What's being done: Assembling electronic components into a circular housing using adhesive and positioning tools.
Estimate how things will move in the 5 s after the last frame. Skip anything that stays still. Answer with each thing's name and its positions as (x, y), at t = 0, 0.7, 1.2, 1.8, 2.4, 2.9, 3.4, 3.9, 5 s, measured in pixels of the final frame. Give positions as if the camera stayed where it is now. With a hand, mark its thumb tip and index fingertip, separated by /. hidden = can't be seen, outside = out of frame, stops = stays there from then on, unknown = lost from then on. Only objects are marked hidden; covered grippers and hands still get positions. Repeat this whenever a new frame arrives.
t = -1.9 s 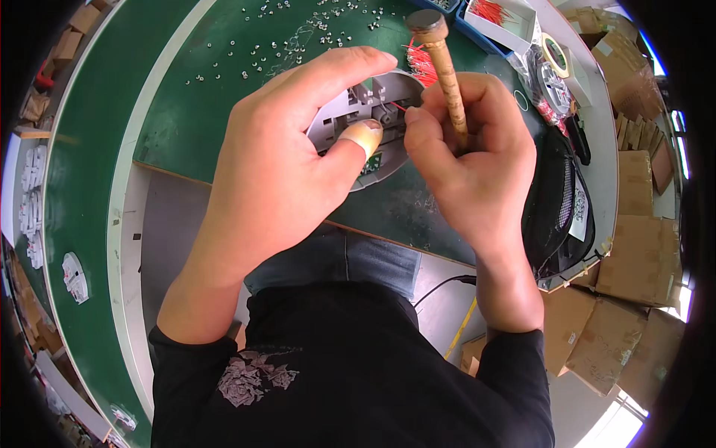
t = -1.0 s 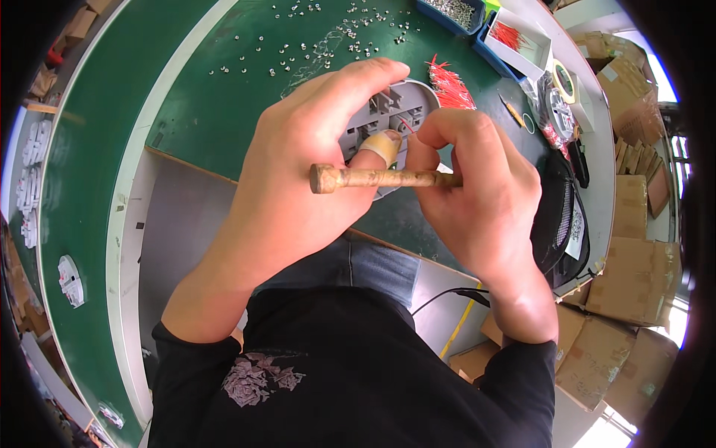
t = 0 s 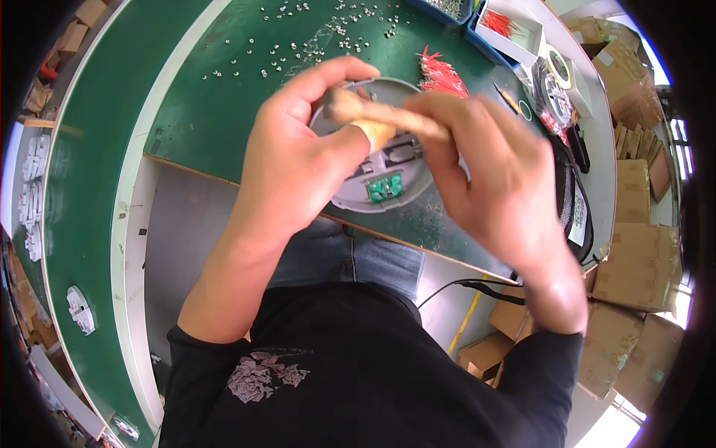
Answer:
long metal punch with tape-wrapped handle: (420, 124) (600, 124) (453, 4) (494, 21) (500, 24) (484, 35) (431, 24) (392, 20) (404, 58)
round grey plastic housing: (375, 146) (417, 122) (381, 70) (381, 70) (391, 86) (386, 84) (377, 86) (364, 93) (342, 64)
left hand: (377, 130)/(374, 78) (423, 177)/(453, 158) (388, 92)/(394, 76) (356, 52)/(356, 38) (409, 115)/(397, 54) (406, 117)/(389, 53) (398, 116)/(385, 58) (393, 124)/(366, 57) (340, 83)/(317, 36)
right hand: (439, 145)/(421, 121) (670, 136)/(646, 148) outside outside/(543, 19) outside/(529, 9) (535, 12)/(518, 23) outside/(462, 21) outside/(400, 39) (358, 42)/(354, 51)

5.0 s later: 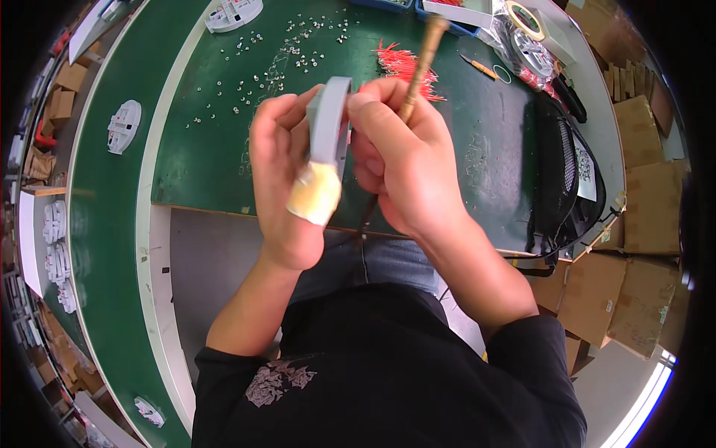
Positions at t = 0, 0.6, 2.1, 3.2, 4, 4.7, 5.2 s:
long metal punch with tape-wrapped handle: (405, 112) (383, 119) (373, 139) (403, 79) (465, 77) (425, 86) (388, 114)
round grey plastic housing: (330, 137) (293, 137) (298, 169) (105, 326) stops
round grey plastic housing: (124, 127) (124, 127) (124, 127) (107, 199) (126, 132) (113, 158) (289, 152)
left hand: (330, 169)/(296, 92) (232, 151)/(278, 91) (259, 177)/(260, 127) (114, 201)/(99, 185) (136, 134)/(118, 121) (96, 156)/(99, 140) (297, 147)/(272, 91)
right hand: (347, 96)/(343, 106) (315, 130)/(311, 115) (316, 159)/(321, 147) (395, 82)/(410, 86) (446, 83)/(445, 77) (389, 94)/(384, 89) (348, 128)/(342, 118)

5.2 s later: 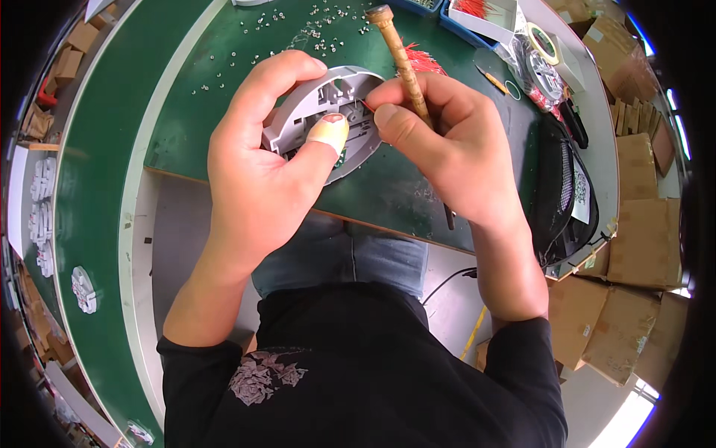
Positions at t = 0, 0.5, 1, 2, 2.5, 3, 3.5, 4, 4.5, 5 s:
long metal punch with tape-wrapped handle: (421, 110) (410, 107) (390, 81) (439, 73) (418, 77) (398, 56) (381, 35) (395, 105) (511, 24) (452, 13)
round grey plastic housing: (330, 123) (328, 128) (347, 151) (353, 121) (346, 112) (347, 112) (351, 108) (371, 109) (322, 46) (369, 106)
short red wire: (365, 104) (357, 112) (366, 127) (369, 87) (358, 76) (357, 80) (351, 70) (346, 41) (341, 15) hidden
left hand: (328, 126)/(316, 66) (323, 130)/(314, 72) (339, 144)/(343, 87) (352, 105)/(355, 78) (316, 101)/(325, 45) (325, 93)/(335, 41) (342, 86)/(339, 39) (359, 63)/(353, 32) (328, 52)/(329, 15) (387, 108)/(393, 88)
right hand: (381, 115)/(375, 106) (373, 118)/(370, 113) (380, 88)/(383, 66) (387, 76)/(406, 66) (373, 75)/(389, 68) (377, 68)/(379, 49) (353, 59)/(354, 37) (401, 101)/(384, 70) outside/(516, 3) outside/(471, 2)

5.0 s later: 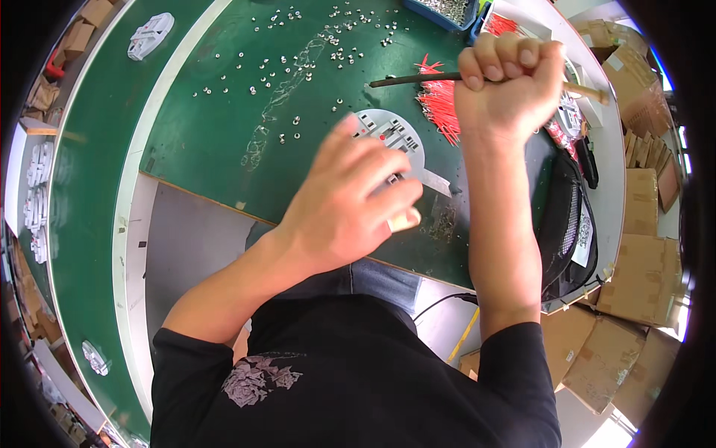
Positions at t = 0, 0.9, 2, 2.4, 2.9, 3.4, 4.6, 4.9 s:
long metal punch with tape-wrapped handle: (498, 76) (500, 150) (506, 180) (528, 171) (584, 245) (525, 207) (496, 314) (407, 306)
round grey plastic housing: (380, 151) (380, 151) (380, 151) (363, 170) (363, 169) (367, 178) (312, 184) (305, 192)
short red wire: hidden hidden hidden hidden hidden hidden (280, 266) (289, 281)
left hand: (393, 202)/(402, 183) (312, 167)/(318, 144) (327, 188)/(314, 155) (372, 223)/(353, 158) (395, 246)/(390, 156) (383, 244)/(374, 159) (183, 333)/(266, 188) (219, 383)/(245, 218)
right hand: (546, 39)/(528, 65) (610, 113)/(588, 158) (618, 144)/(587, 190) (634, 147)/(605, 153) (674, 270)/(655, 280) (646, 230)/(565, 237) (439, 280)/(407, 266) (301, 286)/(307, 264)

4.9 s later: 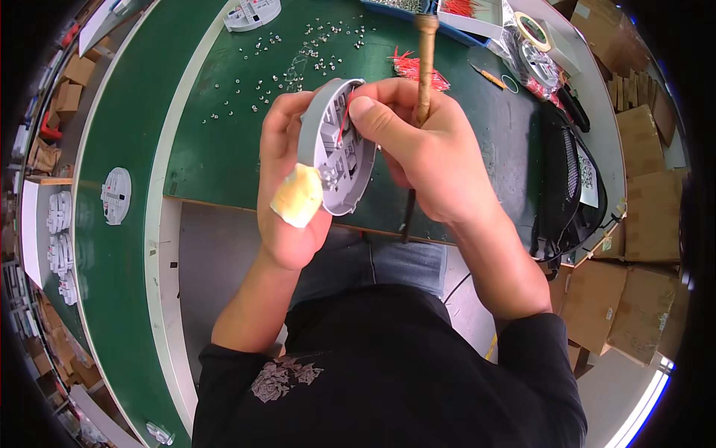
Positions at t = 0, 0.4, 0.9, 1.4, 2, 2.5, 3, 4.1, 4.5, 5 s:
long metal punch with tape-wrapped handle: (422, 118) (396, 125) (405, 125) (403, 124) (372, 162) (382, 125) (463, 99) (449, 64) (450, 63) (441, 76)
round grey plastic housing: (338, 146) (333, 144) (307, 147) (290, 145) (284, 145) (301, 173) (208, 174) hidden hidden (115, 366)
round grey plastic housing: (116, 196) (116, 196) (116, 196) (116, 196) (116, 196) (116, 196) (116, 196) (113, 302) (91, 299) (275, 135)
left hand: (295, 160)/(316, 86) (346, 182)/(313, 88) (253, 147)/(303, 92) (275, 161)/(286, 89) (262, 154)/(293, 89) (276, 172)/(294, 117) (162, 191)/(153, 162) (112, 287)/(100, 274) (75, 293)/(74, 285) (250, 141)/(230, 95)
right hand: (354, 102)/(354, 113) (343, 106)/(343, 118) (330, 126)/(323, 116) (327, 139)/(325, 127) (322, 151)/(319, 131) (323, 160)/(331, 142) (414, 95)/(395, 99) (433, 83)/(441, 85) (437, 75)/(447, 80) (417, 82)/(415, 79)

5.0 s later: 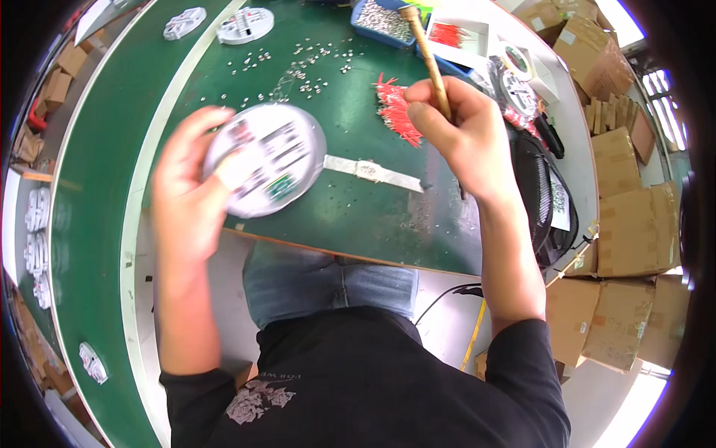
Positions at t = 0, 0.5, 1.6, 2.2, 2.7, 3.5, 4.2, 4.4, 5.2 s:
long metal punch with tape-wrapped handle: (443, 103) (420, 146) (404, 174) (524, 104) (418, 45) (469, 95) (478, 116) (461, 111) (415, 93)
round grey plastic housing: (265, 159) (335, 165) (346, 190) (358, 123) (357, 166) (357, 166) (358, 171) (359, 168) (360, 165)
left hand: (238, 159)/(218, 106) (330, 165)/(325, 102) (352, 179)/(338, 141) (349, 151)/(340, 108) (368, 201)/(372, 183) (329, 138)/(330, 119) (382, 208)/(372, 132) (380, 209)/(367, 133) (390, 198)/(366, 132)
right hand: (417, 107)/(415, 103) (383, 161)/(379, 152) (394, 195)/(383, 177) (570, 63)/(536, 89) (438, 10)/(432, 33) (544, 48)/(527, 101) (553, 74)/(500, 115) (535, 63)/(482, 111) (480, 51)/(423, 105)

